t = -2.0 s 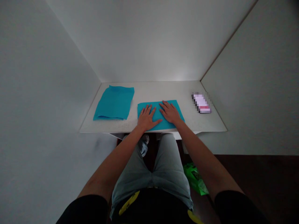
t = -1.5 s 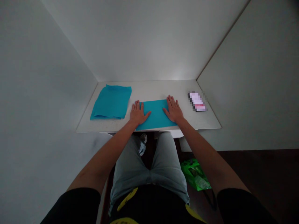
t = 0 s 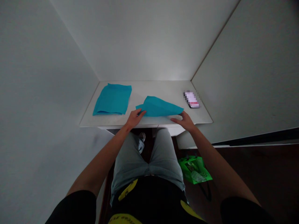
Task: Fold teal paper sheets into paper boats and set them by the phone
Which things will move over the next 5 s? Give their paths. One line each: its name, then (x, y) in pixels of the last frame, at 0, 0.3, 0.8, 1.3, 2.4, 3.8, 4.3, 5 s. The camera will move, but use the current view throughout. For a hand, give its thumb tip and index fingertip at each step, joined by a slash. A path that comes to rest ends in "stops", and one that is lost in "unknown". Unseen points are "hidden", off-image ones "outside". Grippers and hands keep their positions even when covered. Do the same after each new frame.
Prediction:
teal paper sheet: (159, 108) (160, 100) (156, 116) (155, 117) (155, 114) (161, 110) (159, 109) (157, 117)
left hand: (147, 111)/(143, 116) (145, 94)/(145, 96) (141, 108)/(144, 108) (154, 114)/(154, 107) (158, 122)/(153, 107) (157, 125)/(158, 113) (154, 118)/(157, 114) (151, 116)/(155, 112)
right hand: (171, 119)/(171, 109) (171, 107)/(168, 103) (169, 108)/(166, 108) (156, 110)/(154, 106) (162, 111)/(165, 101) (162, 126)/(160, 120) (165, 118)/(163, 111) (162, 113)/(166, 106)

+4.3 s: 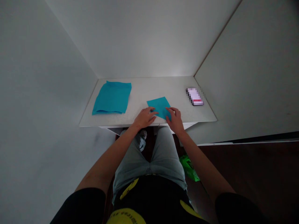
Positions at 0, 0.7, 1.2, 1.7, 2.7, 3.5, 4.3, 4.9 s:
teal paper sheet: (160, 108) (158, 115) (158, 117) (156, 118) (155, 118) (154, 117) stops
left hand: (155, 117)/(158, 112) (152, 115)/(156, 110) (152, 114)/(156, 110) (155, 116)/(157, 110) (154, 116)/(156, 114) (152, 128)/(154, 115) (153, 116)/(153, 111) (141, 125)/(143, 119)
right hand: (167, 116)/(164, 109) (164, 111)/(167, 104) (163, 111)/(163, 106) (160, 125)/(158, 119) (163, 131)/(163, 121) (164, 123)/(164, 124) (154, 127)/(154, 117) (162, 123)/(158, 120)

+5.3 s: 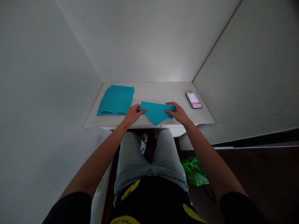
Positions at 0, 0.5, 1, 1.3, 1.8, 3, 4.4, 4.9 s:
teal paper sheet: (156, 112) (156, 116) (155, 116) (154, 116) (153, 114) (154, 119) (151, 121) (151, 122)
left hand: (145, 111)/(143, 111) (156, 122)/(157, 116) (158, 120)/(155, 112) (158, 122)/(155, 113) (158, 117)/(152, 110) (143, 122)/(142, 115) (141, 118)/(140, 118) (138, 125)/(142, 120)
right hand: (165, 111)/(166, 106) (161, 121)/(161, 113) (161, 123)/(161, 123) (161, 120)/(160, 119) (163, 123)/(160, 119) (165, 117)/(164, 116) (161, 118)/(159, 115) (159, 119)/(155, 117)

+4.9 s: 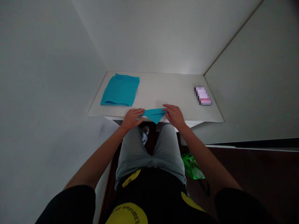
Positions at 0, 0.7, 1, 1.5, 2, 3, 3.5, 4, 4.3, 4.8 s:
teal paper sheet: (155, 114) (155, 115) (151, 112) (155, 108) (154, 106) (155, 109) (155, 111) (156, 110) (158, 109) (156, 104)
left hand: (142, 117)/(145, 112) (144, 118)/(145, 113) (143, 111)/(142, 112) (150, 108)/(151, 105) (160, 115)/(162, 108) (147, 116)/(148, 113) (145, 116)/(146, 115) (147, 117)/(148, 116) (154, 114)/(151, 107) (152, 109)/(154, 104)
right hand: (164, 112)/(160, 110) (160, 121)/(164, 108) (162, 117)/(163, 114) (167, 108)/(166, 108) (163, 117)/(163, 110) (162, 117)/(164, 112) (164, 117)/(165, 113) (165, 110)/(167, 108) (163, 108)/(165, 102) (157, 106)/(158, 101)

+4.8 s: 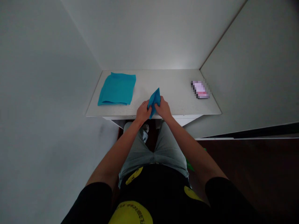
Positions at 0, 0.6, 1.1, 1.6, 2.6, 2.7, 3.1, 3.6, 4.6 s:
teal paper sheet: (155, 101) (153, 107) (153, 110) (153, 110) (154, 106) (154, 106) (154, 108) (154, 110) (155, 114)
left hand: (150, 106)/(152, 101) (146, 104)/(147, 100) (149, 112)/(153, 105) (151, 113)/(153, 104) (151, 115)/(155, 108) (152, 115)/(155, 109) (151, 110)/(150, 110) (148, 107)/(151, 103) (150, 113)/(155, 111)
right hand: (155, 103)/(156, 98) (158, 103)/(155, 96) (161, 112)/(155, 105) (157, 117)/(154, 105) (156, 115)/(156, 104) (156, 115)/(156, 104) (159, 111)/(158, 108) (161, 106)/(159, 102) (160, 116)/(157, 112)

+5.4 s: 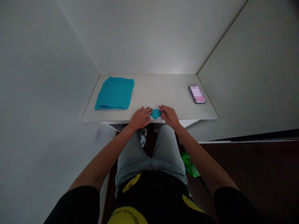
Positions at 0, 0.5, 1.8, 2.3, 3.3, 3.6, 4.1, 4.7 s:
teal paper sheet: (156, 114) (156, 114) (155, 107) (154, 107) (156, 110) (154, 110) (153, 113) (154, 105)
left hand: (149, 118)/(154, 112) (152, 120)/(154, 112) (150, 104)/(148, 106) (150, 104)/(148, 106) (153, 108)/(153, 105) (149, 106)/(152, 106) (154, 109)/(152, 106) (139, 100)/(138, 103)
right hand: (160, 113)/(156, 111) (160, 120)/(161, 110) (156, 111)/(156, 109) (157, 111)/(157, 107) (157, 109)/(157, 106) (158, 109)/(155, 106) (155, 109)/(155, 108) (167, 101)/(167, 103)

